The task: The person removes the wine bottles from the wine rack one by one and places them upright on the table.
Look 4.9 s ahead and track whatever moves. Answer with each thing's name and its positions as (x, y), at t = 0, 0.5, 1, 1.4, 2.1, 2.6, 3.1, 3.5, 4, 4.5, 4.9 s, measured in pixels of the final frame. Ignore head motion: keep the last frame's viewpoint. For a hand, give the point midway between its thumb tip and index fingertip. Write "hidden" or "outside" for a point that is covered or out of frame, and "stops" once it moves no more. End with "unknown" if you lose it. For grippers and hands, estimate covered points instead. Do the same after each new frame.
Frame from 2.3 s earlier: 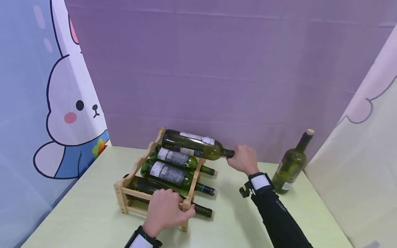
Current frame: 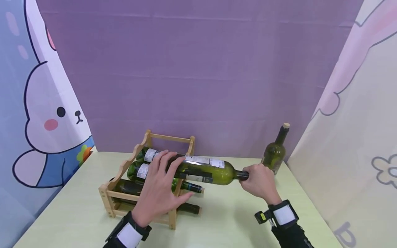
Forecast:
green wine bottle with blue and white label: (210, 171) (211, 175) (210, 179) (207, 179) (206, 176) (201, 167) (196, 159) (197, 156) (196, 158) (206, 166) (213, 171)
left hand: (188, 174) (195, 172) (194, 174) (189, 177) (187, 176) (183, 173) (185, 172) (190, 173) (197, 173) (207, 180) (213, 184)
right hand: (243, 178) (243, 181) (242, 183) (238, 183) (231, 163) (239, 157) (241, 153) (240, 152) (235, 149) (223, 148) (208, 149)

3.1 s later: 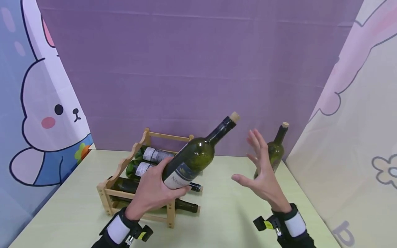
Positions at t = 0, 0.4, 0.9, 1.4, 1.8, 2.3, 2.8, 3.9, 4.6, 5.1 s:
green wine bottle with blue and white label: (195, 158) (195, 155) (195, 157) (205, 165) (212, 171) (215, 174) (221, 175) (261, 170) (274, 166) (279, 168)
left hand: (184, 172) (189, 172) (195, 172) (206, 179) (211, 184) (213, 186) (214, 189) (174, 198) (168, 200) (168, 200)
right hand: (240, 152) (238, 151) (234, 149) (222, 147) (206, 148) (205, 158) (210, 159) (250, 152) (265, 149) (271, 149)

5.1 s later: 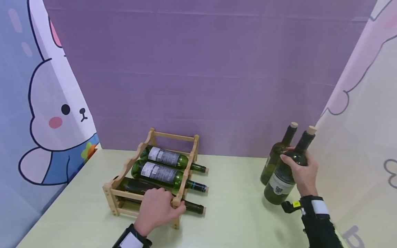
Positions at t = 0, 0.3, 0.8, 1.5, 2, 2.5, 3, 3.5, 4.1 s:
right hand: (279, 150) (280, 150) (280, 154) (277, 156) (278, 156) (279, 158) (285, 157) (287, 160) (276, 164)

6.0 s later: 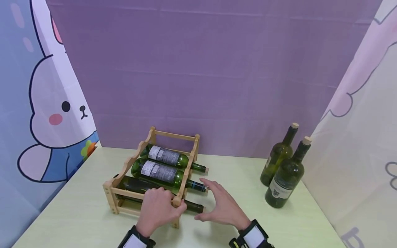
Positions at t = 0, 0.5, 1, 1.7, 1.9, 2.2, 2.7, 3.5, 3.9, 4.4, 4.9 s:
slender tapered olive wine bottle: (146, 187) (146, 187) (146, 187) (147, 187) (146, 187) (146, 187) (147, 187) (155, 187) (158, 187) (167, 189) (181, 196)
right hand: (195, 192) (188, 199) (185, 204) (184, 205) (185, 205) (184, 204) (186, 204) (191, 207) (194, 208) (199, 206) (208, 209)

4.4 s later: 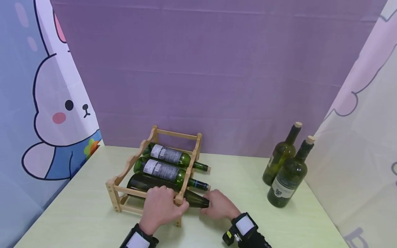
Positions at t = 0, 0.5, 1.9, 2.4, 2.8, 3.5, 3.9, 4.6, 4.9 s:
slender tapered olive wine bottle: (169, 187) (183, 195) (213, 204) (220, 205) (227, 206) (240, 202) (242, 197) (241, 195) (238, 194)
left hand: (177, 199) (177, 199) (177, 200) (177, 200) (177, 200) (177, 199) (181, 199) (192, 184) (207, 188)
right hand: (201, 205) (210, 208) (240, 215) (247, 216) (252, 217) (266, 215) (267, 212) (268, 209) (267, 208)

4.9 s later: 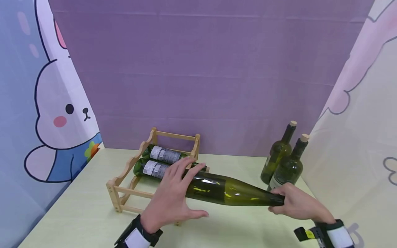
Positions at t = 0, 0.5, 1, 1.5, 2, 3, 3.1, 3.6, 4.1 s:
slender tapered olive wine bottle: (234, 192) (230, 193) (227, 193) (226, 193) (226, 185) (217, 177) (217, 178) (220, 182) (222, 184)
left hand: (204, 186) (215, 188) (206, 190) (202, 188) (201, 190) (211, 193) (212, 194) (215, 196) (216, 195)
right hand: (264, 205) (262, 203) (259, 203) (254, 182) (271, 158) (228, 153) (222, 154) (204, 162) (207, 174)

